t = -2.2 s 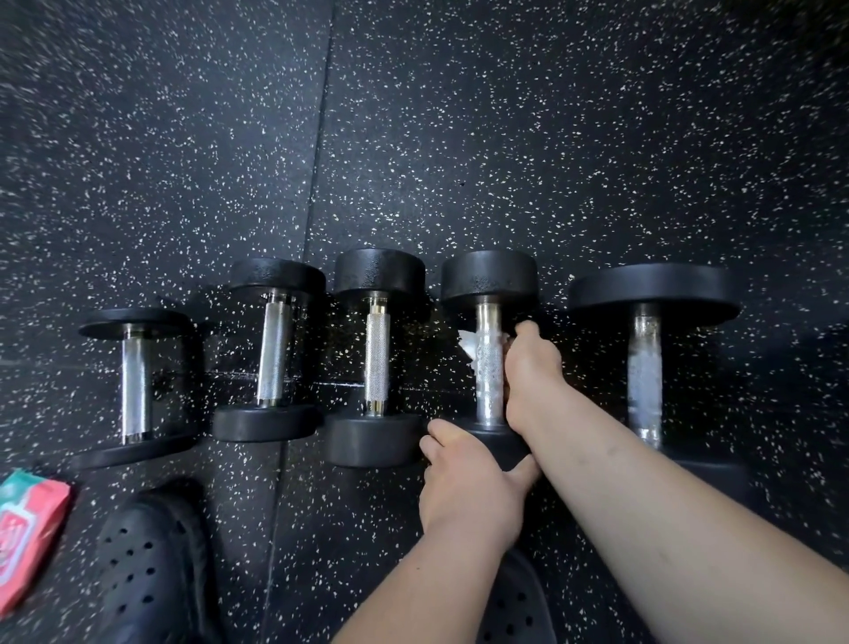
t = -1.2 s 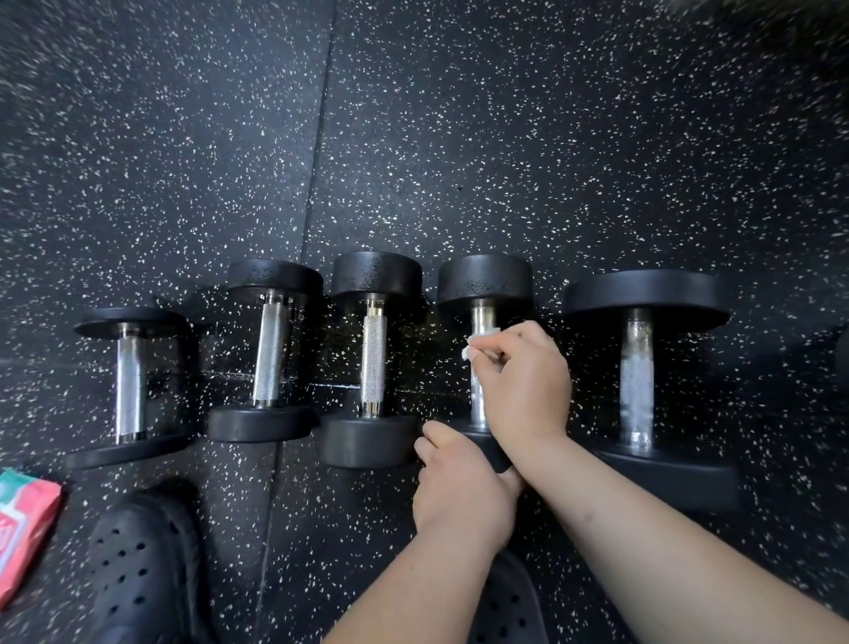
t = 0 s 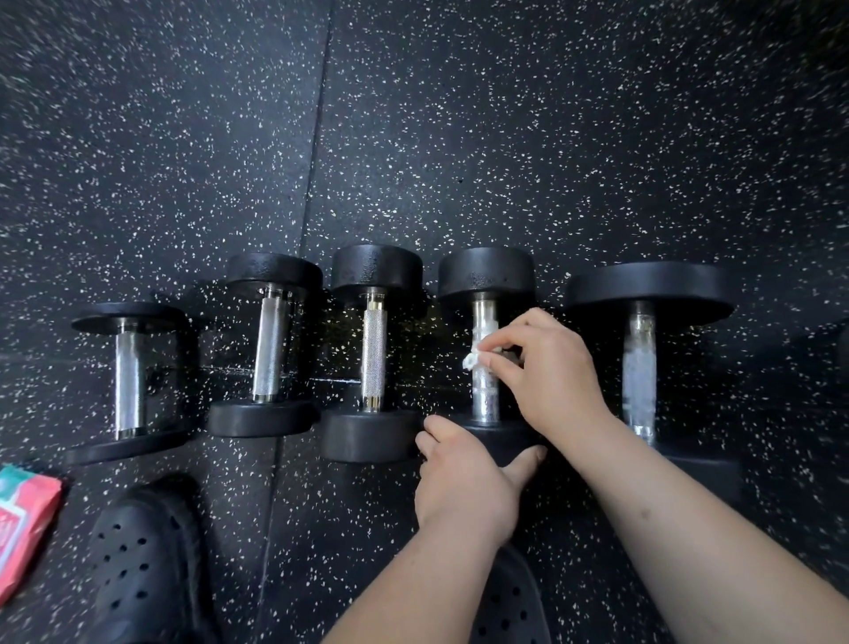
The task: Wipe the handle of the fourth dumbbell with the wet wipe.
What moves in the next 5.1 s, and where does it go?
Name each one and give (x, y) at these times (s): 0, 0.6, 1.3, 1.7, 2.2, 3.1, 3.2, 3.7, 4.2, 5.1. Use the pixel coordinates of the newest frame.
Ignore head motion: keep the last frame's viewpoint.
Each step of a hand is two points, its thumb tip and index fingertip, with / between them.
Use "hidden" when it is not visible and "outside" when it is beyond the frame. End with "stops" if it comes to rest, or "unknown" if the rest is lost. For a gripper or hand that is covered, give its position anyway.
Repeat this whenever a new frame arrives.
white wet wipe: (474, 360) (495, 353) (493, 356) (487, 352) (475, 354) (478, 354) (479, 353) (491, 347) (476, 359) (475, 350)
left hand: (541, 446)/(447, 429) (540, 446)/(450, 430) (542, 445)/(452, 432) (537, 448)/(453, 433) (540, 447)/(454, 435) (505, 455)/(442, 451) (508, 455)/(439, 460) (509, 458)/(441, 463) (508, 456)/(444, 462) (537, 440)/(421, 412)
right hand: (480, 360)/(480, 352) (506, 352)/(499, 347) (507, 352)/(482, 354) (519, 330)/(488, 348) (515, 329)/(477, 354) (512, 335)/(472, 362) (508, 338)/(483, 369) (502, 353)/(500, 347) (472, 362)/(474, 356) (481, 352)/(486, 351)

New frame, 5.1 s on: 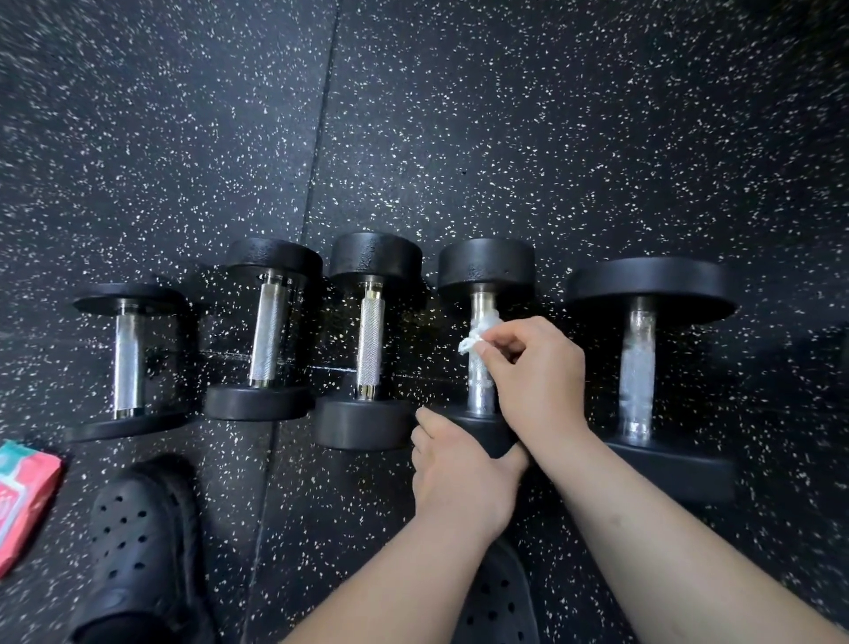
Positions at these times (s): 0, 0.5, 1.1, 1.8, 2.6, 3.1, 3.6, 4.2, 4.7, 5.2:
white wet wipe: (472, 341) (497, 354) (476, 360) (492, 350) (468, 330) (467, 334) (466, 359) (494, 343) (455, 374) (454, 377)
left hand: (531, 434)/(417, 402) (536, 435)/(439, 413) (536, 433)/(446, 414) (535, 433)/(443, 413) (531, 434)/(446, 416) (517, 441)/(446, 419) (513, 440)/(444, 417) (527, 435)/(445, 415) (535, 435)/(444, 413) (538, 437)/(444, 413)
right hand: (477, 344)/(483, 343) (503, 365)/(492, 354) (512, 326)/(484, 348) (503, 345)/(489, 358) (488, 346)/(475, 339) (480, 354)/(486, 358) (479, 369)/(475, 368) (502, 361)/(489, 355) (514, 352)/(484, 363) (504, 361)/(474, 368)

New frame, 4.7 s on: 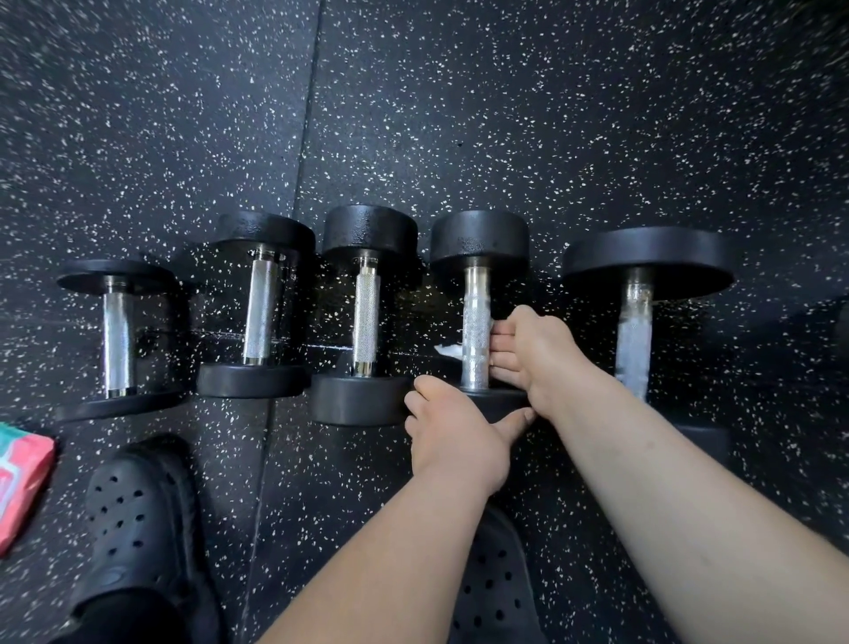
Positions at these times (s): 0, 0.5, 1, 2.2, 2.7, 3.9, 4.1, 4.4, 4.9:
white wet wipe: (452, 351) (451, 353) (494, 343) (459, 355) (470, 350) (460, 358) (466, 356) (487, 358) (493, 352)
right hand: (511, 327)/(481, 339) (502, 336)/(471, 344) (484, 356)/(492, 332) (456, 347)/(448, 345) (478, 352)/(478, 345) (457, 353)/(464, 349) (472, 353)/(479, 349) (498, 366)/(495, 351) (510, 336)/(497, 344)

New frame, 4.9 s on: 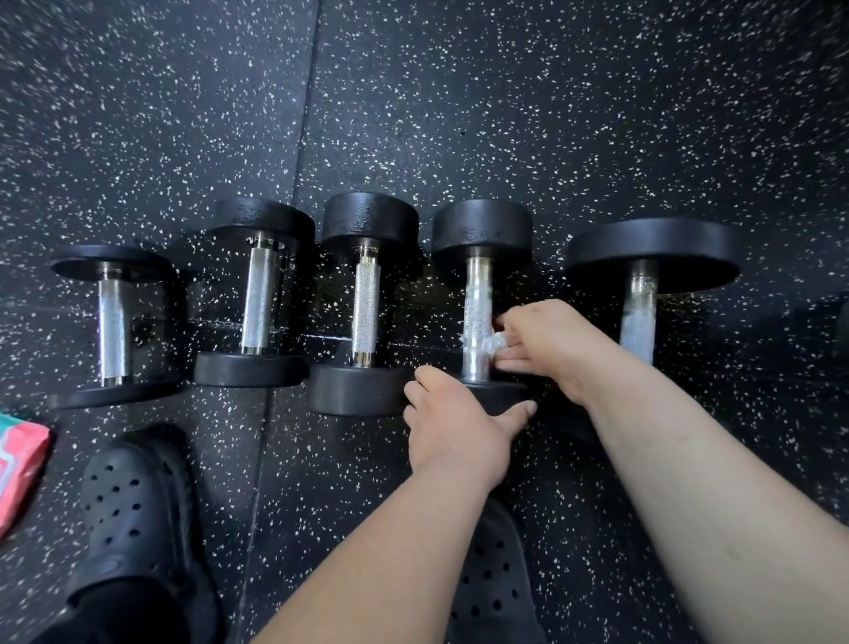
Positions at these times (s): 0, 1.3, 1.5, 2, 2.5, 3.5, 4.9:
white wet wipe: (494, 344) (487, 352) (486, 350) (465, 357) (462, 370) (456, 369) (454, 367)
right hand: (511, 328)/(497, 336) (491, 358)/(498, 363) (479, 357)/(497, 348) (468, 363)/(477, 356) (465, 361)/(452, 361) (458, 367)/(454, 362) (487, 276)/(468, 346)

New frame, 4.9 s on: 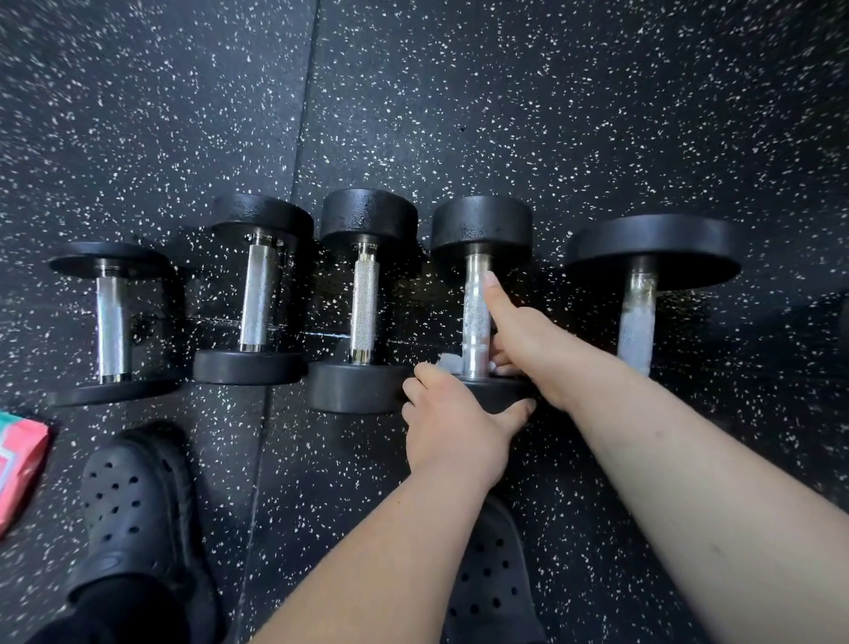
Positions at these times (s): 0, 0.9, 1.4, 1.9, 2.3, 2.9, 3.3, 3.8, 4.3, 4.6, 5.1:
white wet wipe: (454, 364) (454, 355) (449, 357) (459, 348) (467, 355) (464, 357) (460, 374) (454, 336) (464, 332) (475, 354) (491, 358)
right hand: (487, 273)/(467, 343) (506, 273)/(477, 335) (500, 274)/(475, 335) (486, 369)/(484, 356) (480, 351)/(470, 325) (456, 361)/(455, 357) (458, 356)/(458, 369) (454, 329)/(462, 328) (481, 344)/(477, 343) (495, 367)/(489, 368) (499, 367)/(498, 368)

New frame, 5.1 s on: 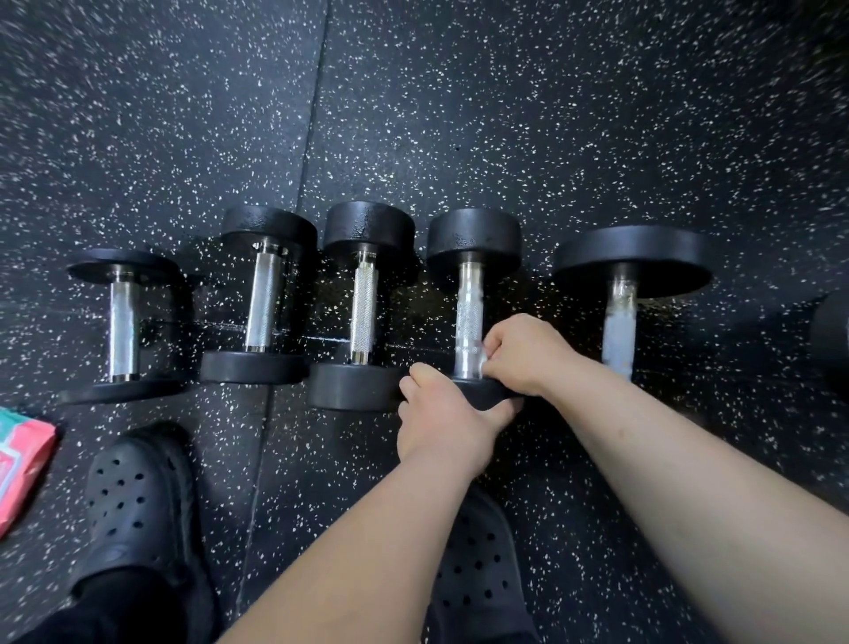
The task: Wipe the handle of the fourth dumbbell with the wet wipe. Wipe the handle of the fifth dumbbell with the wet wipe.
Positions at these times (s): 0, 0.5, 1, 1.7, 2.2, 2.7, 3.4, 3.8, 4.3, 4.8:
white wet wipe: (483, 360) (493, 333) (594, 253) outside (672, 339) (681, 341) (675, 298) (641, 301) (622, 299) (617, 293)
left hand: (526, 401)/(441, 385) (487, 385)/(416, 355) (618, 304)/(585, 303) outside (647, 345)/(661, 363) (563, 355)/(578, 375) (549, 359)/(540, 375) (559, 357)/(552, 370) (565, 358)/(559, 368) (568, 357)/(562, 368)
right hand: (490, 368)/(489, 370) (504, 347)/(503, 349) (586, 306)/(613, 270) outside (669, 364)/(679, 353) (684, 350)/(685, 339) (682, 308)/(682, 304) (649, 308)/(640, 297) (641, 305)/(636, 300) (632, 302)/(623, 287)

